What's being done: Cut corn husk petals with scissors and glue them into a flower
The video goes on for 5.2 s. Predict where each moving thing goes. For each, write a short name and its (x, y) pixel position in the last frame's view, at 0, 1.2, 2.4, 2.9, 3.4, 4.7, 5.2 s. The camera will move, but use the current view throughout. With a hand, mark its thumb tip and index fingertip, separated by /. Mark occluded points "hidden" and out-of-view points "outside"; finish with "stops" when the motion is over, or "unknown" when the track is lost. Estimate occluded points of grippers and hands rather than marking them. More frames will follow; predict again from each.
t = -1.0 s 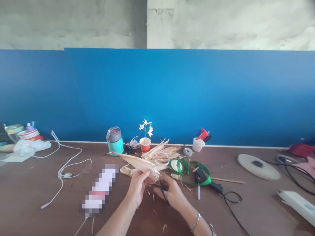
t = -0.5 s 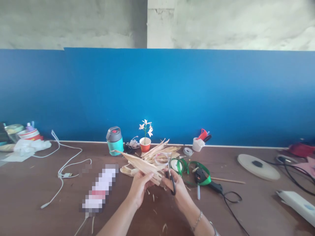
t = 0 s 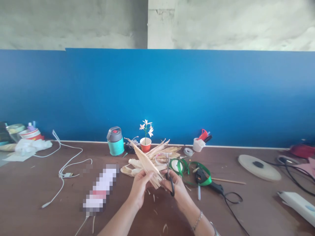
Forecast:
black-handled scissors: (169, 178) (167, 179) (165, 180) (159, 186) stops
long pointed corn husk: (146, 164) (147, 161) (137, 156) (139, 158) stops
left hand: (153, 171)/(155, 172) (156, 173)/(156, 172) (145, 164)/(146, 167) stops
right hand: (160, 180)/(163, 175) (158, 182)/(162, 176) (158, 183)/(159, 181) (153, 192)/(153, 192) (152, 192)/(154, 192) (152, 191)/(155, 193) (151, 191)/(155, 195)

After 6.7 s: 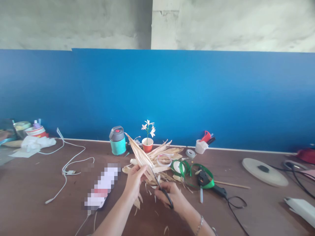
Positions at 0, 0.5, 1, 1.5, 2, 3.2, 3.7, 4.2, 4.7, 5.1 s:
right hand: (153, 192)/(157, 196) (153, 190)/(156, 196) (152, 190)/(156, 196) (153, 191)/(157, 197) (153, 192)/(158, 198) (152, 193)/(157, 199) (153, 197)/(157, 201) (154, 199)/(157, 201) (156, 201)/(158, 204) (158, 200)/(158, 202)

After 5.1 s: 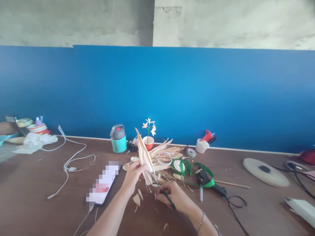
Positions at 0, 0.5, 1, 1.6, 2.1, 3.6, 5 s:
long pointed corn husk: (144, 155) (140, 154) stops
left hand: (148, 165)/(148, 169) (145, 162)/(145, 164) (145, 161)/(144, 162) (146, 161)/(145, 164) (147, 163)/(146, 166) (146, 162)/(147, 161) (147, 162)/(147, 161)
right hand: (158, 198)/(158, 200) (157, 197)/(157, 196) (157, 196)/(157, 197) (157, 196)/(157, 197) (156, 196)/(157, 196) stops

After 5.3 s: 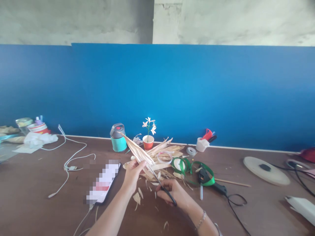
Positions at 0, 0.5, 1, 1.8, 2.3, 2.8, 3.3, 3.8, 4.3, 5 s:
long pointed corn husk: (139, 153) (139, 153) (138, 153) (137, 153) (137, 155) (139, 157) (139, 157) (140, 159) stops
left hand: (147, 161)/(147, 161) (147, 161)/(147, 161) (147, 161)/(147, 160) (147, 162)/(147, 161) (149, 162)/(148, 161) (150, 165)/(149, 163) (151, 165)/(150, 164) (153, 166)/(152, 167) stops
right hand: (156, 194)/(157, 194) (156, 193)/(158, 195) (156, 193)/(158, 195) (157, 193)/(159, 194) (157, 191)/(158, 191) (157, 191)/(159, 191) (157, 190)/(158, 190) (156, 190)/(159, 188) (155, 191)/(158, 187) (155, 190)/(156, 185)

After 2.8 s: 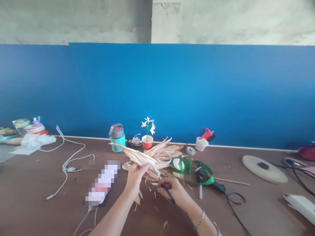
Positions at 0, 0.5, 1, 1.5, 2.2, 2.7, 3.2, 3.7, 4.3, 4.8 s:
black-handled scissors: (163, 186) (163, 185) (163, 185) (163, 185) (164, 184) (164, 184) (164, 185) (172, 175) stops
left hand: (150, 165)/(148, 163) (150, 165)/(149, 164) (152, 166)/(151, 167) (154, 167)/(154, 168) (153, 167)/(153, 167) (153, 167)/(153, 168) (149, 165)/(149, 165) (144, 162)/(143, 159) (134, 165)/(130, 155) (152, 147)/(154, 144)
right hand: (157, 191)/(158, 191) (157, 190)/(158, 190) (155, 190)/(158, 188) (154, 190)/(157, 187) (155, 189)/(155, 184) (155, 189)/(156, 185) (155, 191)/(157, 186) (164, 173)/(170, 172) (166, 175)/(174, 175) (167, 173)/(175, 175)

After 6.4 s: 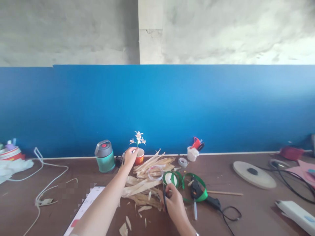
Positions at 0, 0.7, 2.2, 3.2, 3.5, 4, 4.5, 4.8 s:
left hand: (138, 148)/(138, 149) (138, 149)/(137, 149) (127, 221)/(135, 218) (154, 189)/(153, 192) (152, 188)/(154, 190) (137, 204)/(141, 203) (154, 189)/(155, 191) (153, 188)/(156, 189)

